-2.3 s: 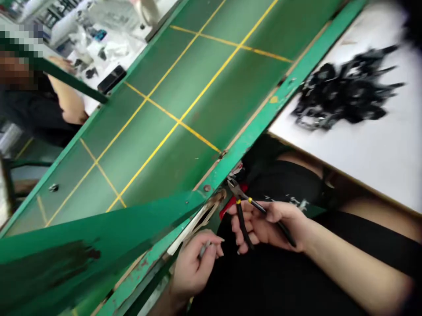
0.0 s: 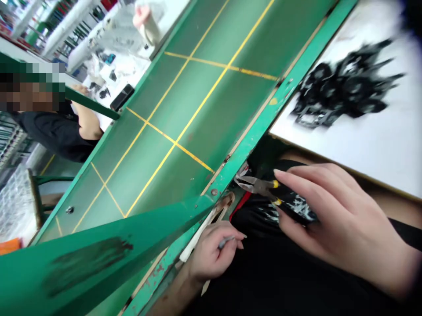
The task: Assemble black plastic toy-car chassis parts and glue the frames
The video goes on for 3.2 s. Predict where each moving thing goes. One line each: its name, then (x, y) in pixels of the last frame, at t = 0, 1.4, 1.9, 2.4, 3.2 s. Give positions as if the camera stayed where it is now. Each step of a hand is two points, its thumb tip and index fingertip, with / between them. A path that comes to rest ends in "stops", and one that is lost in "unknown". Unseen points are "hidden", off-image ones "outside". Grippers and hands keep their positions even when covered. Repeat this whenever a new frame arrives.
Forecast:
black and yellow cutting pliers: (270, 189) (232, 201) (243, 200) (283, 196) hidden
small white glue bottle: (224, 242) (205, 283) (218, 259) (215, 267) hidden
left hand: (234, 240)/(244, 241) (218, 273)/(229, 278) (229, 255)/(241, 260) (231, 259)/(248, 264) unknown
right hand: (280, 205)/(272, 176) (241, 215)/(237, 202) (249, 215)/(241, 198) (305, 217)/(284, 186) unknown

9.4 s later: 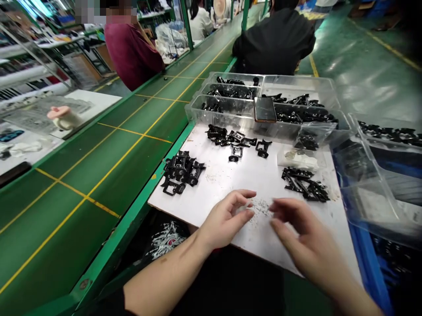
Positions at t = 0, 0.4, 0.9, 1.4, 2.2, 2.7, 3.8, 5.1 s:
small white glue bottle: (241, 210) (273, 206) (270, 204) (279, 167) (270, 171) (265, 173) (256, 181) (256, 180)
black plastic chassis frame: (235, 154) (241, 154) (238, 173) (257, 150) (249, 171) (249, 175) (236, 189) (196, 199)
black plastic chassis frame: (262, 147) (262, 147) (262, 147) (262, 147) (262, 147) (255, 159) (236, 177) hidden
left hand: (257, 211)/(250, 211) (252, 162)/(252, 153) (240, 185)/(238, 179) (248, 147)/(251, 149) (260, 149)/(261, 144) (260, 153)/(261, 148) (241, 184)/(233, 168) (190, 202)/(196, 198)
right hand: (274, 223)/(276, 205) (263, 203)/(264, 204) (259, 203)/(263, 201) (270, 162)/(266, 162) (251, 169)/(254, 177) (255, 170)/(256, 175) (244, 179)/(247, 184) (243, 180)/(244, 183)

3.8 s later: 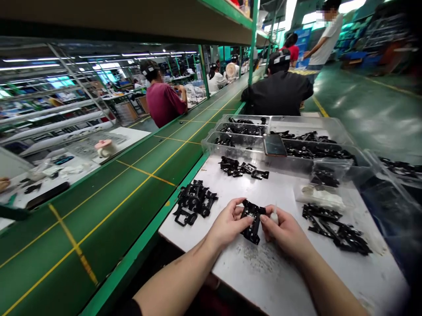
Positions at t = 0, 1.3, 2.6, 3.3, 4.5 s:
black plastic chassis frame: (252, 225) (209, 232) (204, 229) stops
black plastic chassis frame: (251, 211) hidden (208, 206) hidden hidden
black plastic chassis frame: hidden hidden hidden (234, 167) (225, 163)
left hand: (257, 219)/(247, 201) (202, 235)/(209, 231) (209, 199)/(214, 195) (234, 172)/(236, 164) (233, 159)/(230, 159)
right hand: (260, 214)/(264, 220) (259, 215)/(260, 218) (261, 211)/(263, 217) (263, 208)/(265, 216) (267, 205)/(274, 194)

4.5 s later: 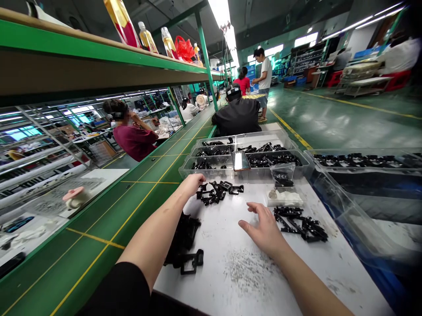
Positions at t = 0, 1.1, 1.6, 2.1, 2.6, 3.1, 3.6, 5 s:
black plastic chassis frame: (201, 186) (236, 267) (242, 270) (241, 266) (236, 261) (239, 263) (240, 269) hidden
black plastic chassis frame: hidden hidden (216, 191) (214, 200) (226, 213) stops
black plastic chassis frame: hidden hidden hidden hidden (210, 201) (207, 190) (220, 190) hidden
left hand: (208, 181)/(205, 181) (227, 267)/(235, 265) (247, 286)/(241, 278) (240, 277)/(238, 274) (237, 268)/(235, 270) (236, 270)/(236, 273) (237, 275)/(239, 275) (216, 193)/(215, 189)

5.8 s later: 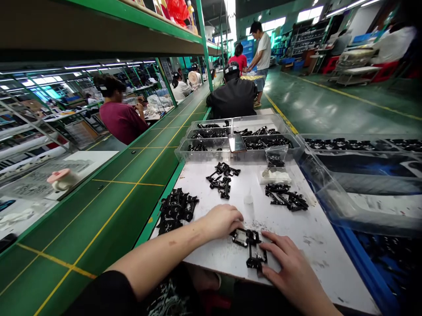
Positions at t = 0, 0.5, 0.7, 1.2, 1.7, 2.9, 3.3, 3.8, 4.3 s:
black plastic chassis frame: (214, 179) (215, 174) (207, 167) (227, 224) (223, 219) stops
black plastic chassis frame: (229, 170) (229, 170) (229, 170) (225, 170) (229, 162) (293, 197) (255, 250) (241, 249) (243, 247)
black plastic chassis frame: hidden hidden hidden hidden hidden (227, 260) (230, 252) (226, 256) (227, 243)
left hand: (241, 223)/(240, 220) (216, 175)/(212, 173) (209, 169)/(205, 169) (227, 221)/(226, 220) (216, 168)/(216, 166) (194, 266)/(213, 296) (206, 263)/(222, 272) (229, 284)/(220, 240) (227, 250)/(225, 233)
right hand: (265, 264)/(260, 249) (261, 264)/(260, 247) (269, 246)/(266, 235) (222, 174)/(221, 169) (228, 168)/(229, 165) (296, 215)/(286, 213) (255, 260)/(253, 255) (236, 259)/(242, 242) (244, 252)/(246, 231)

